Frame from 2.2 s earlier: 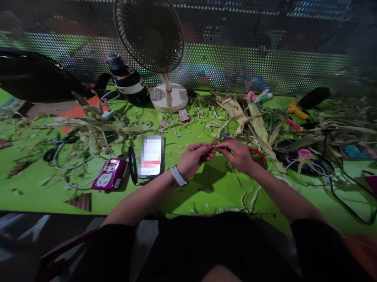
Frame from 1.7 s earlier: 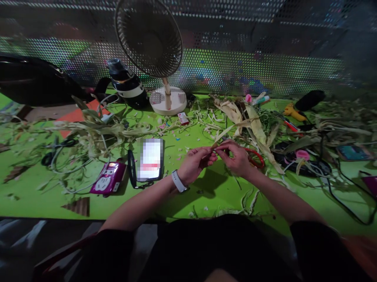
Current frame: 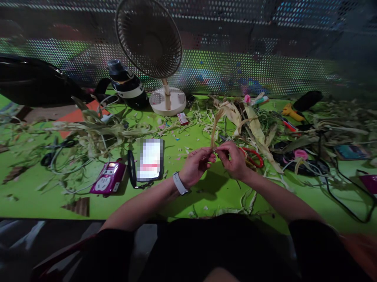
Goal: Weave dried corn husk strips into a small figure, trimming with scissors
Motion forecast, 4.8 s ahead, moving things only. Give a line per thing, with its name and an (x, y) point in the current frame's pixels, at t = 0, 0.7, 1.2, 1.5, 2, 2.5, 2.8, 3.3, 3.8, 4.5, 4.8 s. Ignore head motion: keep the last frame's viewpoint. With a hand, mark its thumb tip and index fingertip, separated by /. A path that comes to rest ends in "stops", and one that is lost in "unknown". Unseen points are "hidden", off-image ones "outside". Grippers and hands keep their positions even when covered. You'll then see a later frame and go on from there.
left hand: (212, 150)/(212, 151) (216, 152)/(214, 150) (219, 157)/(215, 156) (218, 156)/(214, 156) (215, 152)/(213, 150) (218, 156)/(216, 152) (217, 151)/(215, 150) (216, 152)/(214, 151) stops
right hand: (218, 152)/(217, 152) (218, 149)/(217, 141) (216, 148)/(219, 152) (217, 146)/(222, 151) (216, 151)/(218, 154) (217, 150)/(219, 152) (219, 147)/(219, 153) (217, 150)/(218, 154) (217, 149)/(221, 154) (213, 151)/(215, 156) (214, 152)/(215, 156)

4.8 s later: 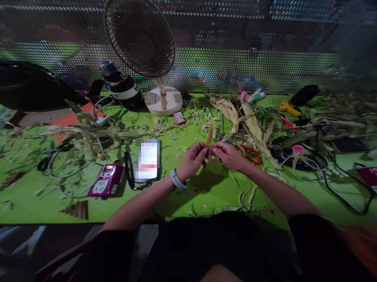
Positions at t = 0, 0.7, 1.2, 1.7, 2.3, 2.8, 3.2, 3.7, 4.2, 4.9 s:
left hand: (211, 148)/(210, 149) (214, 152)/(211, 152) (211, 151)/(209, 151) (213, 151)/(213, 150) (210, 148)/(208, 150) (215, 153)/(213, 156) (215, 154)/(213, 158) (213, 152)/(212, 155) (210, 150)/(209, 149) (212, 153)/(212, 150)
right hand: (211, 150)/(213, 154) (214, 150)/(216, 154) (213, 151)/(213, 150) (215, 147)/(216, 149) (212, 149)/(212, 147) (213, 147)/(214, 146) (212, 146)/(217, 151) (216, 144)/(219, 147) (211, 149)/(212, 153) (213, 148)/(217, 153)

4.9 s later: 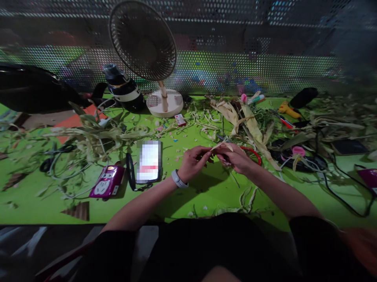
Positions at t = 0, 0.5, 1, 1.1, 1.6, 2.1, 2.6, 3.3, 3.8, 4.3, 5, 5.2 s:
dried corn husk strip figure: (214, 148) (208, 144) (209, 145) (210, 145) (212, 146) (210, 146) (212, 146) (208, 145) (209, 145) (210, 147) (214, 155) (207, 148)
left hand: (212, 154)/(213, 151) (211, 150)/(208, 150) (214, 153)/(212, 152) (215, 155)/(213, 153) (213, 152)/(211, 153) (212, 151)/(208, 151) (214, 153)/(211, 154) (210, 149)/(206, 152) (211, 151)/(209, 148) (215, 153)/(211, 155) (222, 164)/(214, 167) (213, 151)/(208, 155)
right hand: (214, 150)/(217, 154) (211, 152)/(212, 154) (212, 150)/(215, 155) (212, 150)/(216, 154) (213, 151)/(216, 158) (212, 151)/(215, 156) (214, 151)/(217, 154) (212, 152)/(213, 154) (212, 151)/(212, 153) (214, 148)/(215, 149) (232, 137)/(228, 136) (216, 153)/(213, 150)

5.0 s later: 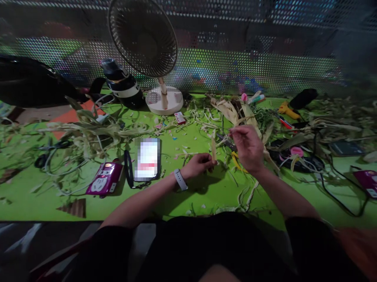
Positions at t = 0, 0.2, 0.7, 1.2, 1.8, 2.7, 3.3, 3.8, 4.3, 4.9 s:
dried corn husk strip figure: (214, 154) (207, 147) (208, 148) (211, 145) (209, 146) (209, 146) (209, 146) (207, 149) (212, 149) (206, 157)
left hand: (221, 163)/(213, 166) (213, 150)/(207, 153) (214, 150)/(208, 154) (211, 148)/(213, 152) (212, 150)/(211, 153) (209, 149)/(209, 151) (210, 152)/(210, 156) (208, 155)/(209, 162) (215, 159)/(213, 161) (214, 166)/(210, 168)
right hand: (232, 136)/(228, 135) (215, 152)/(213, 149) (213, 154)/(212, 153) (214, 149)/(215, 151) (212, 150)/(214, 146) (214, 152)/(210, 151) (212, 153)/(214, 152) (212, 155)/(211, 143) (215, 153)/(214, 151) (211, 159)/(210, 159)

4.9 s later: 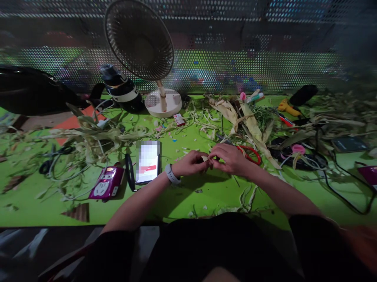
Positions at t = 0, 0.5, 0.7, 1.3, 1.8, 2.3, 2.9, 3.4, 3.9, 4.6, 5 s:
dried corn husk strip figure: (206, 158) (208, 156) (209, 155) (207, 150) (208, 149) (210, 149) (205, 150) (203, 153) (204, 154) stops
left hand: (214, 166)/(210, 169) (210, 158)/(208, 164) (211, 157)/(205, 164) (208, 155)/(207, 164) (210, 153)/(209, 161) (211, 156)/(209, 164) (207, 154)/(205, 159) (206, 156)/(203, 159) (207, 156)/(203, 159) (205, 155)/(202, 162) (208, 162)/(207, 163)

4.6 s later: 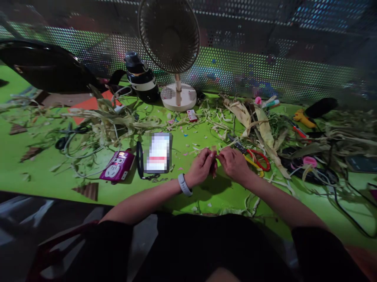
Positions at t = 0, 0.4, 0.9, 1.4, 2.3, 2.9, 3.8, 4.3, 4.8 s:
left hand: (217, 153)/(213, 159) (220, 160)/(217, 161) (216, 154)/(212, 156) (216, 156)/(212, 156) (217, 155)/(213, 159) (220, 157)/(215, 159) (223, 165)/(218, 165) (218, 153)/(213, 154) (221, 162)/(214, 163)
right hand: (218, 156)/(219, 157) (218, 155)/(221, 158) (216, 157)/(220, 158) (216, 159)/(220, 159) (219, 156)/(219, 160) (220, 154)/(219, 158) (216, 159)/(221, 164) (218, 157)/(219, 162) (216, 159)/(220, 165)

